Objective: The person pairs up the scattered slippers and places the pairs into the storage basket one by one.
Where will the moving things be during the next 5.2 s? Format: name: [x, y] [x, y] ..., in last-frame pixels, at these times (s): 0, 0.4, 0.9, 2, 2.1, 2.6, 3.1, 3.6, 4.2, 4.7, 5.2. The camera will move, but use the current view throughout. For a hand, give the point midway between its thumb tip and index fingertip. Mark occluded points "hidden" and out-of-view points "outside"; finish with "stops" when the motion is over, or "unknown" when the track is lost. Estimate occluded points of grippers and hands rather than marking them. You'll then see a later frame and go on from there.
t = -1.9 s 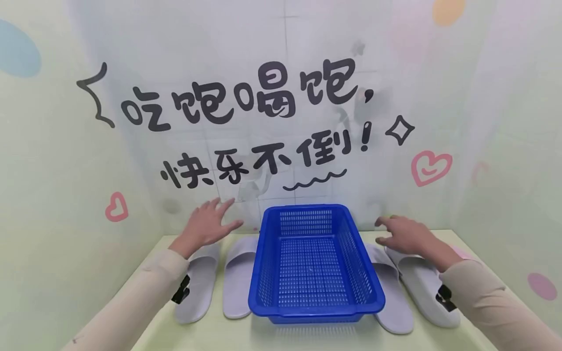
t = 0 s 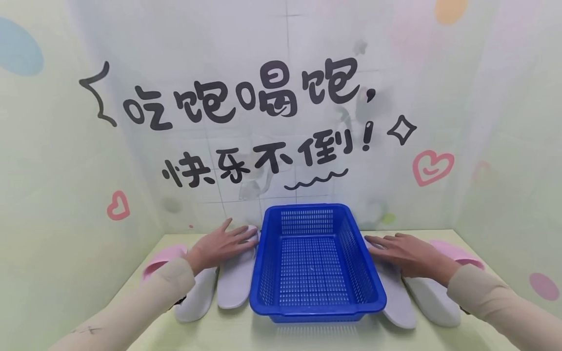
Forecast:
lavender ribbed slipper: [237, 266] [235, 256] [239, 236] [275, 218] [278, 218] [280, 224] [281, 231] stops
lavender ribbed slipper: [390, 280] [392, 271] [384, 244] [356, 225] [355, 225] [359, 228] [359, 233] stops
left hand: [236, 244] [231, 230] [223, 221] [251, 218] [252, 219] [255, 226] [254, 230] [254, 232] stops
right hand: [372, 257] [379, 251] [383, 231] [364, 221] [364, 222] [368, 227] [368, 233] [370, 234] [367, 234] stops

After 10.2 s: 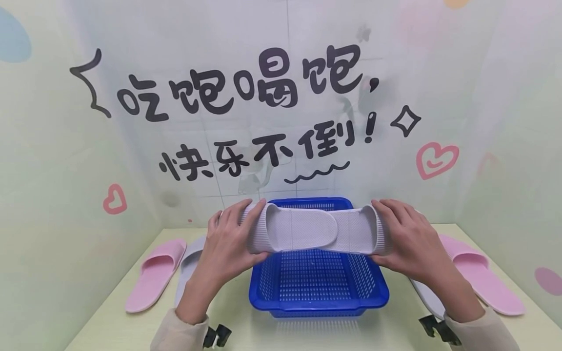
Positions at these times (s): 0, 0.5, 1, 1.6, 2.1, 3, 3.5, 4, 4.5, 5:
lavender ribbed slipper: [287, 228] [288, 228] [289, 229] [292, 229] [293, 230] [295, 230] stops

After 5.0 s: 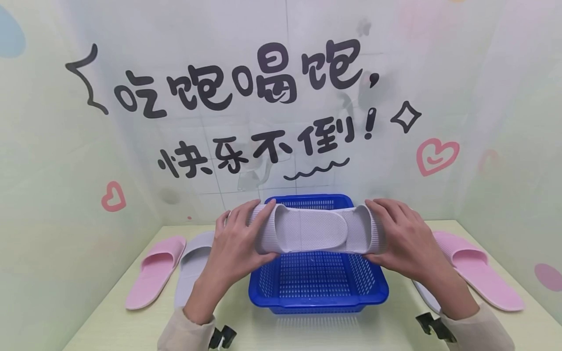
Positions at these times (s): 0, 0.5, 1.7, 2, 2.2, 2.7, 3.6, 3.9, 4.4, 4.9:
right hand: [357, 231] [356, 231] [355, 231] [355, 231] [355, 231] [353, 233] [352, 233] [349, 232] [346, 231] [348, 243]

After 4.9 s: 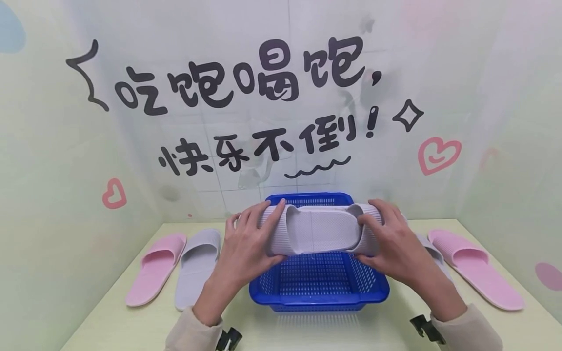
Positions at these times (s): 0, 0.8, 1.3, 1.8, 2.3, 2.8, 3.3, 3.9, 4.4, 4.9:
right hand: [349, 242] [355, 231] [354, 231] [353, 231] [351, 233] stops

